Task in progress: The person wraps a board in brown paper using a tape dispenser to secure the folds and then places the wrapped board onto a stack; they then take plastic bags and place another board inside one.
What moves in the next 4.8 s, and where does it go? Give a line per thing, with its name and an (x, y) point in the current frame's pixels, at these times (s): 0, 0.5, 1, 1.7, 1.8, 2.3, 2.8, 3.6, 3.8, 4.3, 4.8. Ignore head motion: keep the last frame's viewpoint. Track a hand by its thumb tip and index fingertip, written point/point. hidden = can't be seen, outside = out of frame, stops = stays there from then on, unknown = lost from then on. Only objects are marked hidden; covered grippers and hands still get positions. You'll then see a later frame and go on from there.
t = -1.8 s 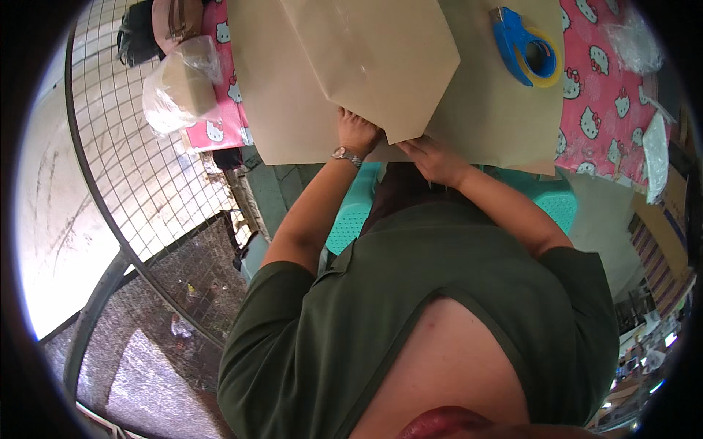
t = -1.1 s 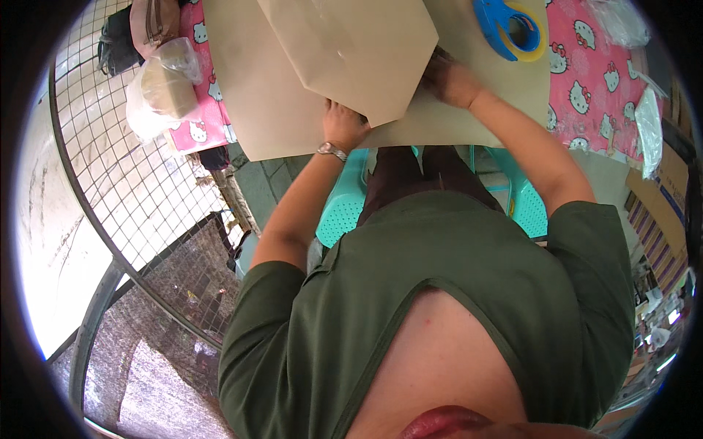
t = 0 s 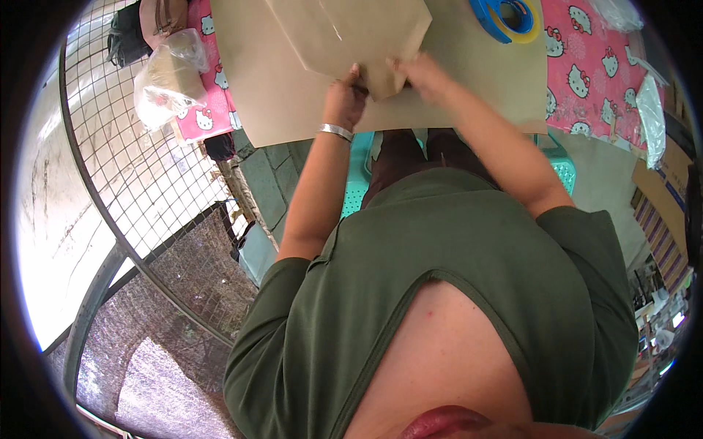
board wrapped in brown paper: (347, 30) (349, 31) (347, 32) (353, 21) (349, 20) outside outside outside outside outside outside
left hand: (350, 65)/(354, 58) (303, 58)/(323, 59) (353, 73)/(364, 71) (342, 42)/(330, 17) (349, 48)/(333, 19) (343, 63)/(344, 29) (352, 59)/(349, 19) (368, 52)/(375, 10) (368, 52)/(376, 12) (368, 48)/(375, 9) (375, 42)/(380, 4)
right hand: (388, 56)/(388, 61) (425, 13)/(414, 27) (395, 68)/(393, 75) (371, 46)/(349, 8) (376, 47)/(350, 14) (385, 47)/(349, 18) (376, 35)/(353, 18) (420, 39)/outside (417, 26)/outside (415, 35)/(428, 1) (380, 63)/(387, 74)

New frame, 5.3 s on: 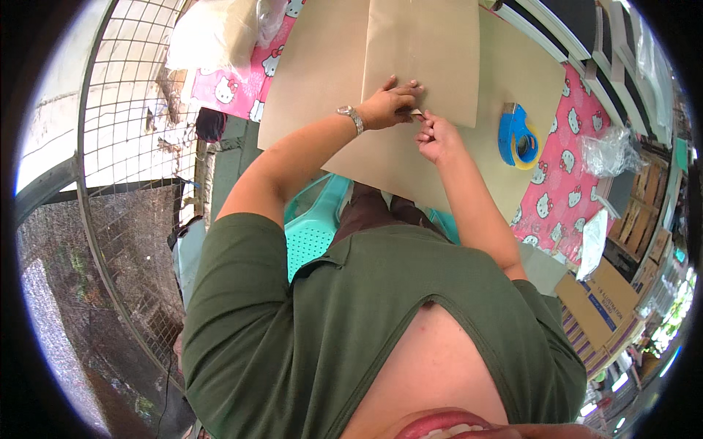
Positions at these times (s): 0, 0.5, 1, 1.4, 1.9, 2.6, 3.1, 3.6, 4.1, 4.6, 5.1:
board wrapped in brown paper: (423, 55) (422, 57) (412, 53) (409, 52) (410, 48) (405, 54) (405, 44) (407, 41) (402, 43) (404, 36) (407, 38)
left hand: (410, 120)/(413, 109) (411, 113)/(408, 111) (393, 109)/(399, 104) (377, 96)/(378, 94) (382, 91)/(339, 73) (375, 99)/(338, 85) (367, 102)/(336, 82) (357, 85)/(349, 43) (381, 87)/(329, 86) (376, 81)/(347, 89) (384, 89)/(376, 91)
right hand: (426, 109)/(421, 112) (373, 113)/(367, 108) (455, 110)/(465, 97) (396, 105)/(404, 95) (395, 89)/(406, 78) (392, 113)/(389, 85) (390, 114)/(383, 84) (397, 114)/(385, 85) (401, 112)/(384, 81) (408, 97)/(394, 73) (411, 95)/(398, 75)

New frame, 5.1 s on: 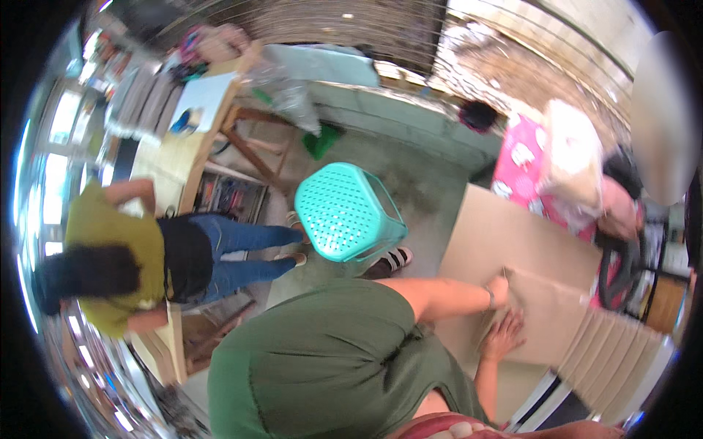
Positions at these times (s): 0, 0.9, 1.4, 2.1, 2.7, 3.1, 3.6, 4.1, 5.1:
board wrapped in brown paper: (540, 318) (531, 321) (538, 321) (534, 325) (533, 321) (540, 312) (534, 323) (532, 323) (529, 301)
blue tape dispenser: hidden (463, 399) (526, 338) (520, 326) (484, 386) (496, 367) (471, 403) (481, 403) (481, 403)
left hand: (502, 298)/(500, 291) (503, 298)/(501, 294) (502, 300)/(498, 294) (502, 295)/(499, 292) (504, 301)/(501, 288) (478, 346)/(486, 341) (471, 355)/(497, 352) (527, 288)/(537, 262) (546, 292)/(553, 250)
right hand: (496, 321)/(511, 309) (461, 389)/(472, 402) (510, 344)/(538, 319) (521, 304)/(528, 289) (486, 372)/(498, 359) (499, 356)/(501, 352) (481, 391)/(483, 389) (495, 341)/(500, 354) (481, 326)/(499, 318)

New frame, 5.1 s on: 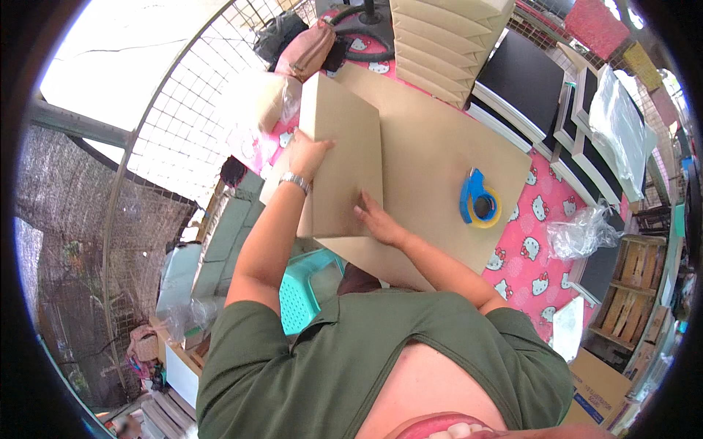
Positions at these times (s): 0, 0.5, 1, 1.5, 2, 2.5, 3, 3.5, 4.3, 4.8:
board wrapped in brown paper: (343, 159) (334, 179) (352, 182) (412, 155) outside outside outside outside outside outside
left hand: (332, 144)/(302, 135) (302, 170)/(314, 174) (317, 190)/(318, 186) (363, 144)/(367, 119) outside outside outside outside unknown
right hand: (356, 210)/(366, 187) (373, 179)/(390, 173) (385, 183)/(391, 192) (448, 196)/(456, 193) (574, 5)/outside outside outside outside (388, 356)/(397, 355) (420, 337)/(419, 337)

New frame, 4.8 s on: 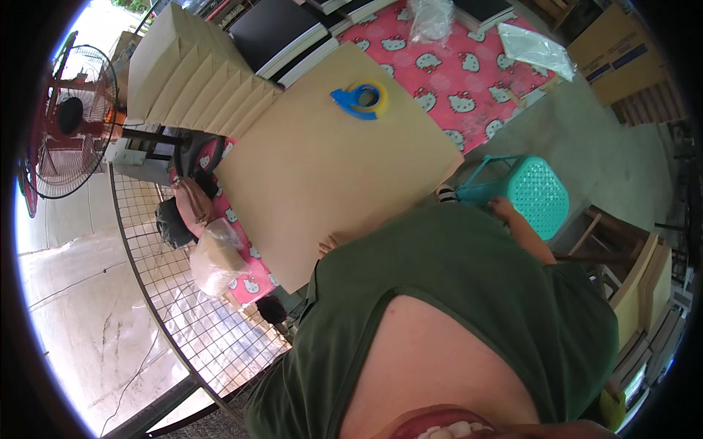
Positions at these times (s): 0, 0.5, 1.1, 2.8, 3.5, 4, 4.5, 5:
stack of folded plastic bags: (536, 50) (536, 50) (536, 50) (536, 50) (540, 52) (490, 74) (408, 168) (404, 168)
clear plastic wrapper: hidden hidden hidden (538, 52) (539, 55) (490, 76) (407, 168) (404, 168)
teal plastic stool: (529, 198) (525, 169) (525, 169) (544, 153) (543, 107) hidden hidden hidden
right hand: (490, 203)/(492, 204) (450, 155)/(448, 152) (435, 164)/(434, 145) (527, 161)/(527, 164) (566, 64)/(568, 73) (526, 68)/(524, 72) (427, 102)/(428, 105) (412, 121)/(412, 119)

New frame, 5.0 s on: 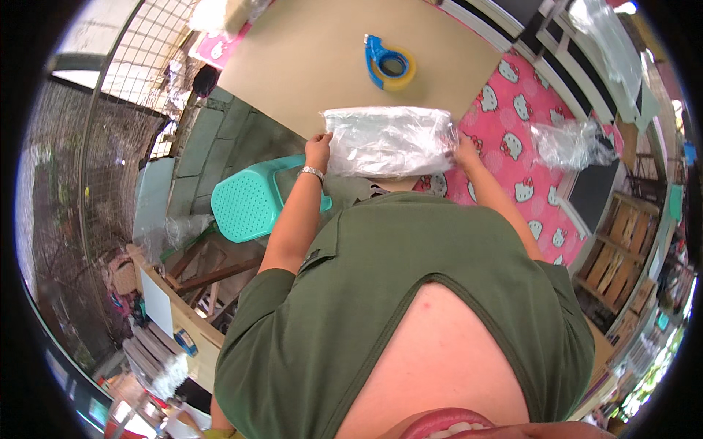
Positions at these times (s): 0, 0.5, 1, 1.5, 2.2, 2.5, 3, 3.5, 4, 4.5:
stack of folded plastic bags: (390, 142) (389, 149) (416, 157) (538, 189) (556, 242) (575, 260) (521, 235) (546, 238) (580, 235) (580, 235)
clear plastic wrapper: (390, 142) (389, 149) (407, 150) (432, 154) (431, 146) (439, 128) (451, 124) (492, 140) (572, 206) (610, 225)
left hand: (331, 132)/(332, 134) (335, 130)/(342, 129) (345, 100)/(354, 101) (388, 113)/(390, 116) (441, 143)/(440, 140) (440, 132)/(445, 114) (443, 116)/(442, 110) (482, 130)/(478, 129) (587, 168)/(584, 155) (579, 148)/(576, 144)
right hand: (443, 137)/(446, 137) (434, 166)/(436, 153) (450, 194)/(436, 181) (564, 202)/(572, 186) (591, 256)/(596, 238) (591, 250)/(593, 236) (549, 255)/(551, 255) (569, 242)/(582, 237) (560, 216)/(576, 198) (607, 238)/(609, 228)

